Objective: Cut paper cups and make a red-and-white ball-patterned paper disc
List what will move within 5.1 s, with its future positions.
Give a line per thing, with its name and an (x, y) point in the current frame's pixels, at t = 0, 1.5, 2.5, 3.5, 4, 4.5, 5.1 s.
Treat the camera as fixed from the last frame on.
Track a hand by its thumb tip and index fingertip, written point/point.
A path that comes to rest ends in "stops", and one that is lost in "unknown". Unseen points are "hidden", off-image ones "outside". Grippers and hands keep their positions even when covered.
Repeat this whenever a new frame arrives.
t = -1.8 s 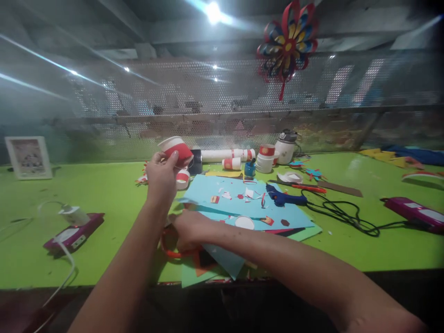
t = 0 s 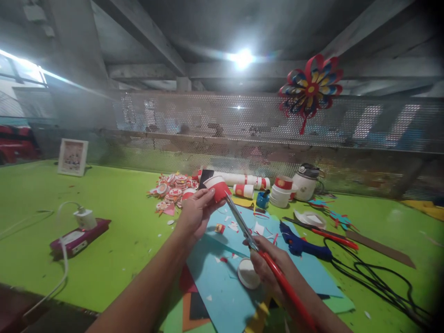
red-and-white bottomless paper cup: (218, 189) (207, 184) (220, 193) (225, 194) stops
scissors with red and yellow handles: (257, 250) (258, 258) (265, 262) (264, 257) (264, 258) (261, 254) (258, 254)
left hand: (217, 191)/(215, 193) (199, 185)/(198, 183) (208, 191)/(209, 191) (223, 198)/(217, 199) (223, 198)/(218, 200) (225, 199)/(222, 198) (229, 200)/(225, 197)
right hand: (249, 254)/(244, 250) (243, 268)/(247, 262) (243, 267)/(246, 263) (252, 251)/(247, 263) (253, 252)/(249, 265) (252, 250)/(247, 261) (251, 251)/(247, 262)

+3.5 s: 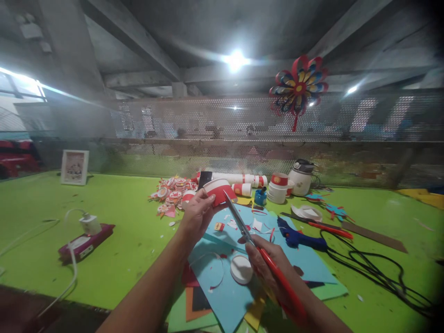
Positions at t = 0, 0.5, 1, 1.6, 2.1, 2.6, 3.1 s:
red-and-white bottomless paper cup: (219, 192) (219, 193) (222, 192) (221, 192) (213, 193) (225, 204) (222, 206)
scissors with red and yellow handles: (254, 246) (255, 247) (254, 243) (252, 244) (254, 247) (276, 253) (276, 259)
left hand: (217, 196)/(213, 198) (218, 197)/(213, 198) (220, 197)/(218, 197) (224, 198)/(220, 196) (218, 199)/(215, 195) (219, 208)/(220, 205) (215, 206)/(221, 205)
right hand: (246, 243)/(243, 255) (246, 243)/(245, 256) (246, 242)/(243, 253) (245, 243)/(243, 254) (257, 236)/(238, 252) (280, 244)/(268, 267) (282, 248)/(267, 273)

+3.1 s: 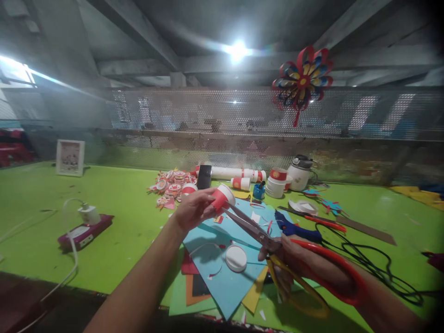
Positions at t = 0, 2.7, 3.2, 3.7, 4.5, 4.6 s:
red-and-white bottomless paper cup: (223, 198) (225, 204) (234, 193) (237, 192) (231, 193) (231, 194)
scissors with red and yellow handles: (275, 248) hidden (262, 239) stops
left hand: (215, 198)/(222, 197) (216, 206)/(229, 200) (222, 201)/(221, 202) (228, 197)/(224, 202) (223, 197)/(220, 201) (223, 198)/(220, 201)

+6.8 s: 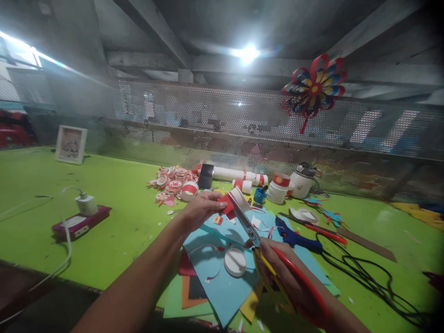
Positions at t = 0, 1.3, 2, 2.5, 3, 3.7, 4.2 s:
red-and-white bottomless paper cup: (235, 203) (233, 232) (201, 228) stops
scissors with red and yellow handles: (258, 244) (254, 243) (249, 230) (245, 217) (227, 206) (229, 210) (230, 213)
small red paper piece: hidden (221, 209) (218, 199) (222, 226) (222, 219) hidden hidden
left hand: (228, 207)/(226, 209) (225, 211)/(221, 212) (218, 195)/(214, 197) (229, 225)/(224, 227) (224, 214)/(225, 216) (225, 239)/(233, 235) (216, 200)/(215, 199)
right hand: (262, 244)/(261, 269) (250, 234)/(261, 264) (239, 232)/(247, 246) (233, 210)/(242, 221) (224, 199)/(227, 196) unknown

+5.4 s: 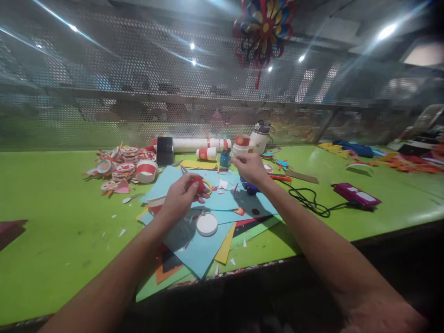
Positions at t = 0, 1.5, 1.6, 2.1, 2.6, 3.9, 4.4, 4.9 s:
small red paper piece: (198, 184) hidden hidden hidden hidden (197, 185) (206, 189) (212, 194)
left hand: (204, 183)/(203, 182) (220, 206)/(222, 212) (216, 199)/(219, 205) (225, 212)/(228, 218) (221, 203)/(222, 208) (204, 181)/(204, 178) (212, 192)/(212, 184) (218, 194)/(211, 192)
right hand: (234, 159)/(232, 165) (209, 204)/(203, 195) (209, 202)/(203, 192) (208, 207)/(205, 194) (208, 206)/(205, 197) (230, 177)/(228, 180) (220, 182)/(217, 184) (215, 191)/(213, 193)

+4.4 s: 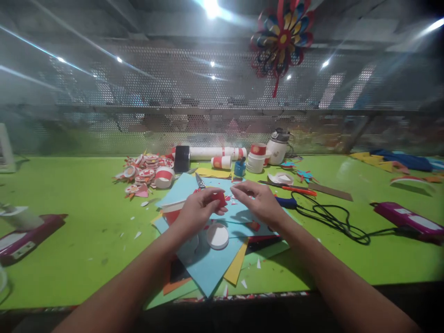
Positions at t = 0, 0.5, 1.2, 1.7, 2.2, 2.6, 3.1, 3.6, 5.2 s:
small red paper piece: (219, 198) (224, 203) (225, 202) (223, 201) (223, 198) (223, 203) (199, 181) (182, 174) (201, 184)
left hand: (224, 201)/(225, 193) (230, 204)/(223, 202) (227, 201)/(227, 205) (222, 196)/(224, 204) (223, 202)/(224, 206) (222, 197)/(227, 207) (199, 178)/(197, 181) (180, 172)/(183, 174) (202, 184)/(204, 182)
right hand: (233, 191)/(230, 193) (227, 201)/(225, 202) (228, 198)/(228, 203) (227, 200)/(229, 207) (229, 199)/(226, 200) (228, 204)/(221, 203) (234, 194)/(230, 195) (224, 199)/(222, 204) (204, 185)/(205, 182)

